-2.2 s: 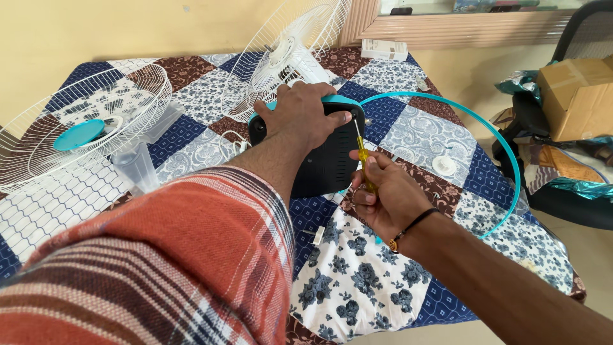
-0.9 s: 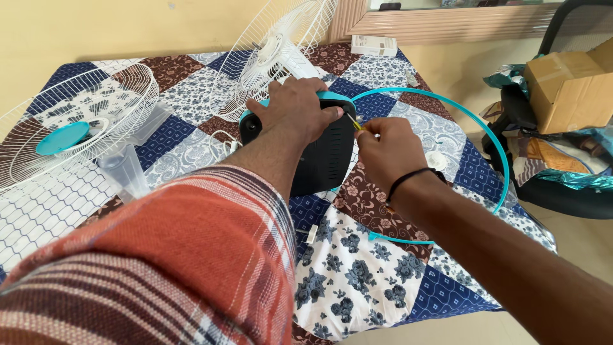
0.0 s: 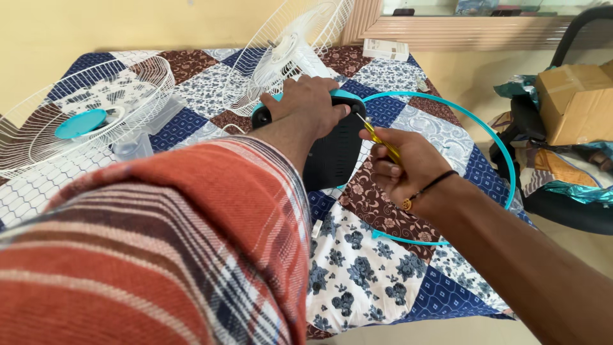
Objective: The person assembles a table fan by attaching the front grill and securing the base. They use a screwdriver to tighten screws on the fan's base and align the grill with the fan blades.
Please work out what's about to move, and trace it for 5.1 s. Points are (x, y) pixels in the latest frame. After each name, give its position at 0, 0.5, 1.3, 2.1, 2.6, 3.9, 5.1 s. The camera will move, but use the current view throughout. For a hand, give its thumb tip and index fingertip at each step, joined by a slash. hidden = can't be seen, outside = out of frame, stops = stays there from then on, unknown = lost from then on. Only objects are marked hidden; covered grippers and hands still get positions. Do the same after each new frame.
yellow-handled screwdriver: (376, 138) (366, 137) (370, 136) (367, 138) (365, 126) (369, 140) (370, 137)
right hand: (378, 129)/(366, 136) (371, 135)/(362, 136) (365, 140)/(370, 134) (377, 133)/(360, 138) (368, 129)/(367, 132) (373, 133)/(353, 137) (376, 130)/(356, 136)

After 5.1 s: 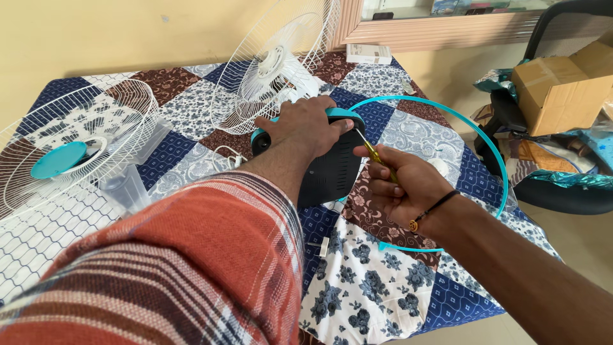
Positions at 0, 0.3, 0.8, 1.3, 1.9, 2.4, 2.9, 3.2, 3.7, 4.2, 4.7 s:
yellow-handled screwdriver: (374, 154) (373, 157) (372, 156) (362, 148) (373, 149) (375, 165) (374, 158) (374, 157) (374, 155) (374, 153) (377, 162)
right hand: (379, 148)/(359, 154) (379, 149)/(359, 156) (378, 147)/(358, 154) (363, 152)/(353, 154) (371, 158)/(368, 140) (373, 164)/(365, 160) (377, 152)/(360, 156) (378, 150)/(361, 155) (367, 157)/(364, 151) (378, 158)/(366, 157) (382, 156)/(363, 162)

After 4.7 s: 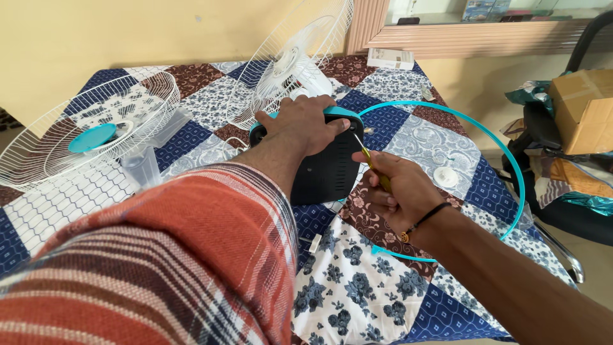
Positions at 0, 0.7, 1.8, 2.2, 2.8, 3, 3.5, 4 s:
right hand: (374, 154)/(357, 160) (375, 152)/(356, 157) (374, 153)/(356, 156) (374, 150)/(357, 154) (366, 153)/(355, 151) (366, 153)/(354, 151) (370, 148)/(354, 152) (372, 145)/(351, 146)

